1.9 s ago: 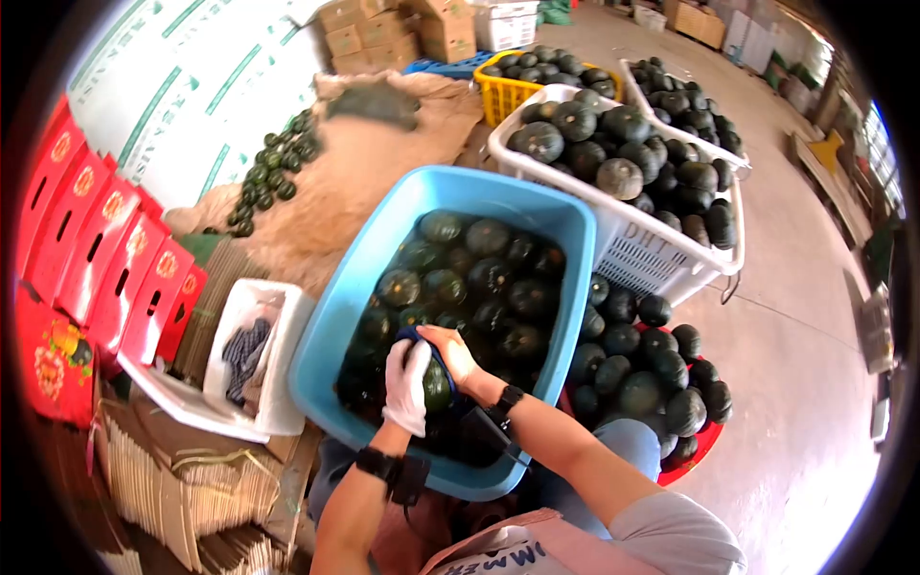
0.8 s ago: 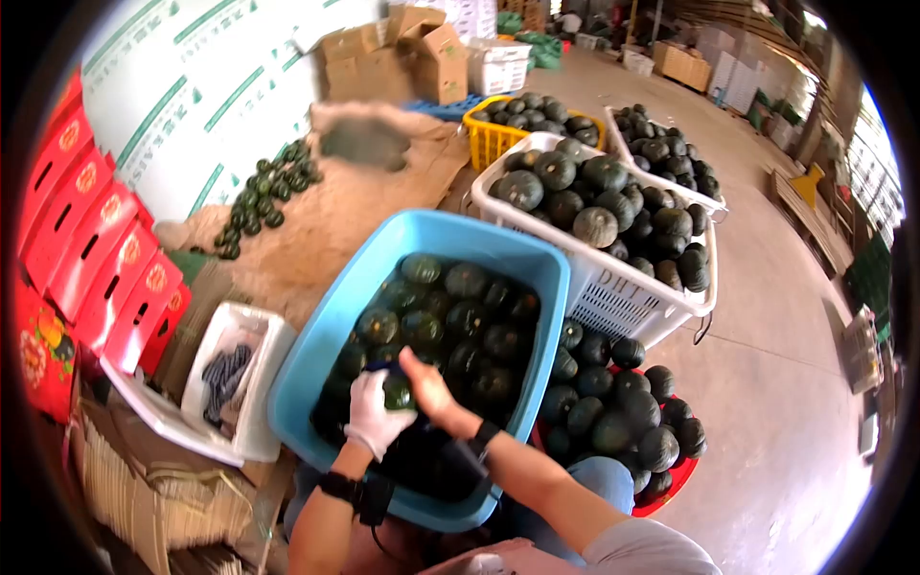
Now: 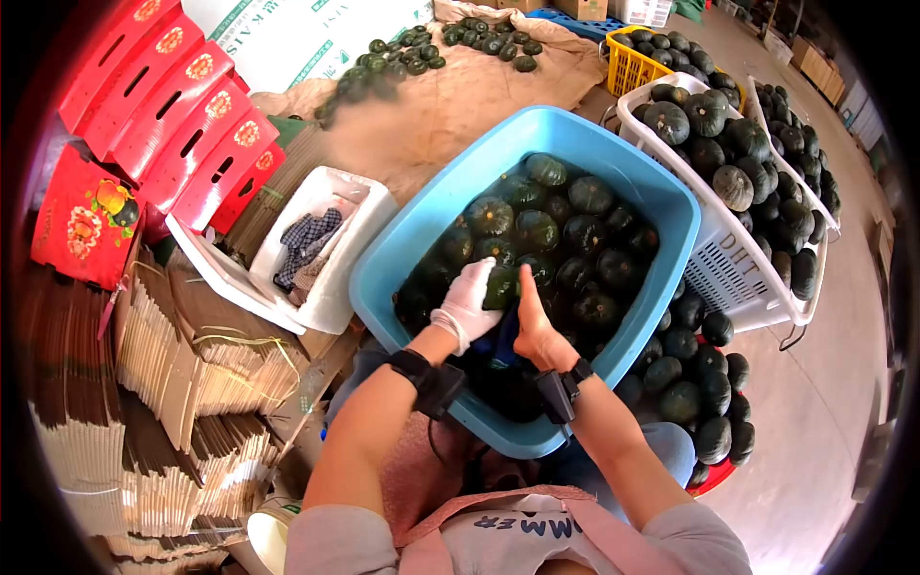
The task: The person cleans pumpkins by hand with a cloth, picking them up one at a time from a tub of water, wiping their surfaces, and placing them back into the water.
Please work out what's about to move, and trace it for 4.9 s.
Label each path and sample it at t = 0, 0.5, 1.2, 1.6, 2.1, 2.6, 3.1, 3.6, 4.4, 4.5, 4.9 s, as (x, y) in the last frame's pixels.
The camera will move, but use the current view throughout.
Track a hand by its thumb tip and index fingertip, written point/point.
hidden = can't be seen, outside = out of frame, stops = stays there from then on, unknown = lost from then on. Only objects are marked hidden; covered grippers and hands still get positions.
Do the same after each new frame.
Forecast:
blue cloth: (499, 336) (524, 309) (504, 275) (495, 283) (512, 266) (477, 266) (517, 309) (497, 346) (551, 324) (556, 322) (531, 281)
green pumpkin with yellow patch: (497, 286) (400, 98) hidden hidden hidden hidden hidden hidden hidden hidden hidden
small dark green pumpkin: hidden hidden (487, 276) (496, 299) (488, 273) (462, 285) (508, 288) (495, 304) hidden hidden hidden
left hand: (501, 300)/(492, 255) (484, 191)/(479, 188) (476, 233)/(492, 244) (522, 295)/(503, 283) (499, 256)/(469, 250) (432, 235)/(472, 239) (504, 264)/(506, 260) (520, 307)/(503, 274) (542, 293)/(526, 258) (541, 291)/(521, 254) (519, 301)/(506, 268)
right hand: (520, 263)/(486, 280) (523, 275)/(532, 284) (509, 268)/(487, 272) (518, 253)/(486, 274) (519, 253)/(487, 260) (473, 293)/(464, 280) (529, 248)/(503, 257) (513, 283)/(484, 286) (543, 315)/(548, 308) (547, 307)/(547, 301) (526, 293)/(523, 282)

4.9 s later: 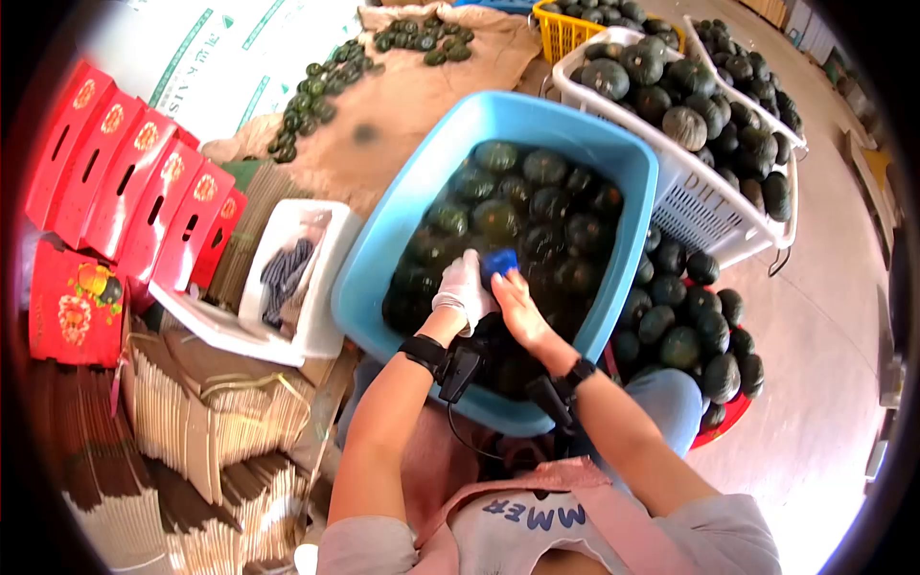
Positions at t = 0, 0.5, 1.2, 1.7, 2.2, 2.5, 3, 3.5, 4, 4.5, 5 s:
blue cloth: (499, 264) (537, 277) (514, 264) (530, 277) (519, 266) (523, 255) (557, 277) (525, 302) (495, 323) (533, 259) (520, 263)
large round green pumpkin: (482, 283) (502, 287) (479, 293) (520, 319) (507, 309) (502, 295) (522, 299) (528, 292) (479, 292) (325, 132) hidden
left hand: (492, 285)/(473, 257) (505, 278)/(468, 252) (450, 260)/(484, 256) (519, 298)/(514, 276) (509, 280)/(497, 266) (461, 272)/(499, 258) (522, 292)/(511, 261) (525, 290)/(530, 271) (486, 302)/(470, 276) (462, 295)/(428, 258) (433, 289)/(431, 275)
right hand: (496, 277)/(492, 267) (542, 241)/(503, 258) (497, 294)/(498, 269) (546, 239)/(508, 272) (522, 263)/(508, 269) (548, 244)/(507, 254) (574, 246)/(528, 260) (559, 245)/(531, 257) (492, 316)/(509, 317) (521, 293)/(524, 284) (494, 303)/(496, 302)

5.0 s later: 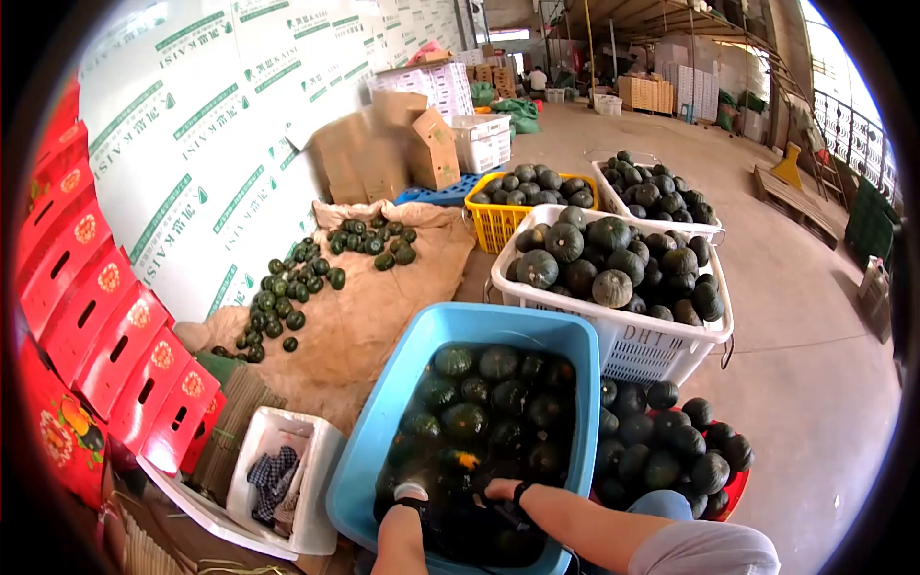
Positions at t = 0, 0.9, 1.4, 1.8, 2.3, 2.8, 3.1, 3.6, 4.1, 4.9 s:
blue cloth: (495, 458) (470, 475) (514, 465) (482, 452) (523, 475) (506, 444) (487, 458) (518, 491) (492, 470) (524, 509)
striped green pumpkin: hidden (458, 495) (493, 483) (467, 479) (494, 471) (485, 469) (466, 470) (490, 481) (482, 481) (480, 485)
left hand: (417, 489)/(413, 476) (429, 458)/(463, 451) (489, 471)/(488, 456) (456, 453)/(452, 448) (467, 457)/(470, 448) (451, 452)/(491, 446) (447, 449)/(450, 440) (508, 480)/(471, 456) (473, 462)/(470, 455) (493, 484)/(459, 467)
right hand: (478, 491)/(479, 489) (466, 509)/(469, 494) (504, 436)/(483, 442) (471, 474)/(473, 457) (519, 427)/(484, 444) (507, 439)/(497, 430) (472, 482)/(470, 455) (484, 445)/(476, 450) (486, 442)/(472, 449) (507, 469)/(484, 486)

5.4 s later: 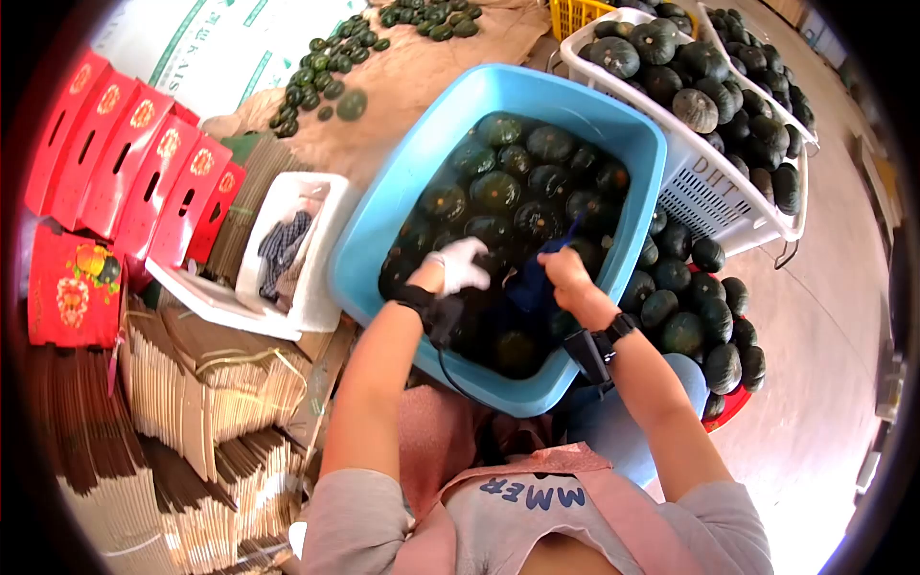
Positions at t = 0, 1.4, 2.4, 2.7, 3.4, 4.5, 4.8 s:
blue cloth: (533, 279) hidden (556, 263) (540, 253) (504, 231) (534, 220) (517, 267)
large dark green pumpkin: hidden (526, 276) (526, 249) (522, 258) (502, 279) (511, 262) (489, 255)
left hand: (482, 272)/(482, 253) (525, 252)/(523, 233) (547, 270)/(537, 213) (474, 235)/(508, 218) (485, 240)/(502, 229) (532, 269)/(500, 230) (520, 274)/(494, 227)
right hand: (534, 253)/(536, 249) (535, 212)/(514, 237) (573, 229)/(536, 225) (564, 216)/(540, 226) (522, 249)/(520, 217) (536, 262)/(546, 225) (521, 289)/(533, 240)

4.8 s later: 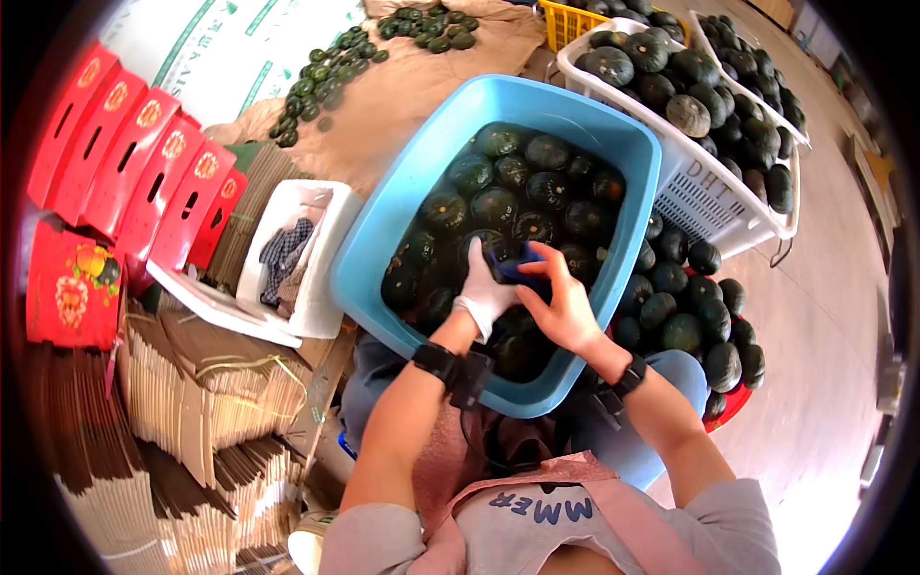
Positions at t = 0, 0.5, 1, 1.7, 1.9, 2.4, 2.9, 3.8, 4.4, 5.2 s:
blue cloth: (520, 267) (533, 293) (542, 277) (500, 266) (512, 228) (568, 235) (521, 247) (551, 266) (527, 251) (533, 271)
large dark green pumpkin: (492, 259) (360, 104) hidden hidden hidden hidden hidden hidden hidden hidden
green pumpkin with orange patch: hidden hidden hidden (494, 284) (529, 271) (530, 254) (513, 260) (512, 271) (506, 257) hidden
left hand: (522, 277)/(496, 231) (513, 244)/(483, 228) (501, 246)/(502, 238) (487, 236)/(503, 235) (524, 251)/(525, 232) (533, 254)/(501, 221) (549, 280)/(487, 213) (498, 251)/(485, 253) (502, 236)/(516, 233) (473, 232)/(462, 225)
right hand: (524, 288)/(536, 241) (551, 275)/(553, 266) (530, 246)/(526, 252) (509, 233)/(493, 225) (525, 226)/(501, 230) (566, 220)/(532, 218) (524, 236)/(518, 233) (519, 257)/(538, 248) (508, 272)/(523, 244) (549, 244)/(542, 244)

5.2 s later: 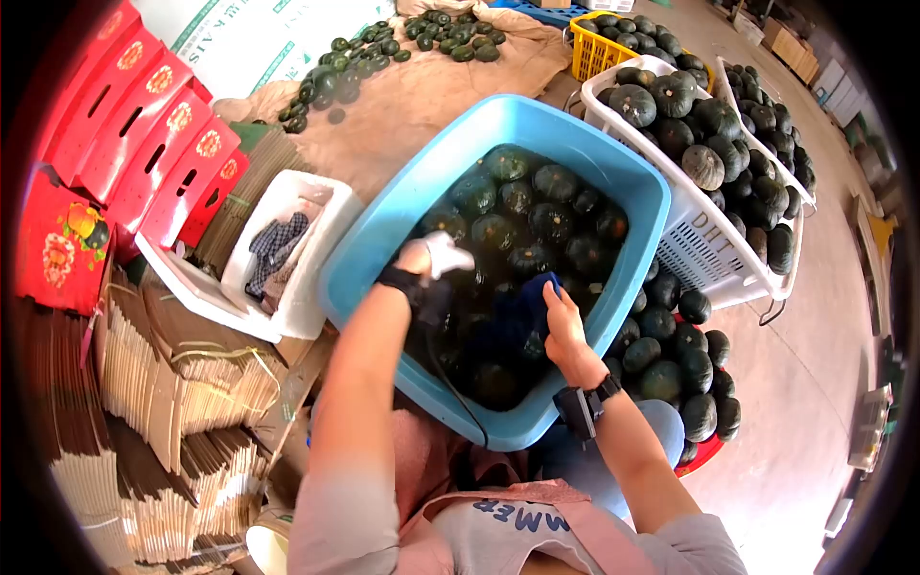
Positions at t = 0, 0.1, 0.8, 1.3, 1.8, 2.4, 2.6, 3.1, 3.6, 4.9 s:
blue cloth: (526, 305) (528, 307) (520, 271) (537, 287) (559, 275) (514, 274) (521, 259) (539, 313) (548, 294) (524, 364)
dark green pumpkin with yellow spot: hidden hidden (500, 282) (510, 295) (509, 293) (486, 292) (508, 295) (517, 291) (509, 315) (507, 299)
left hand: (471, 258)/(461, 248) (480, 284)/(463, 249) (507, 257)/(519, 258) (528, 322)/(520, 258) (487, 262)/(518, 259) (474, 252)/(498, 250) (508, 272)/(508, 249) (527, 291)/(507, 247) (532, 329)/(521, 278) (519, 319)/(499, 268)
right hand: (546, 280)/(538, 279) (547, 280)/(539, 280) (522, 275)/(523, 262) (540, 278)/(520, 280) (538, 265)/(537, 272) (499, 300)/(493, 286) (534, 252)/(518, 252) (550, 278)/(516, 275) (526, 302)/(529, 293) (547, 305)/(518, 307)

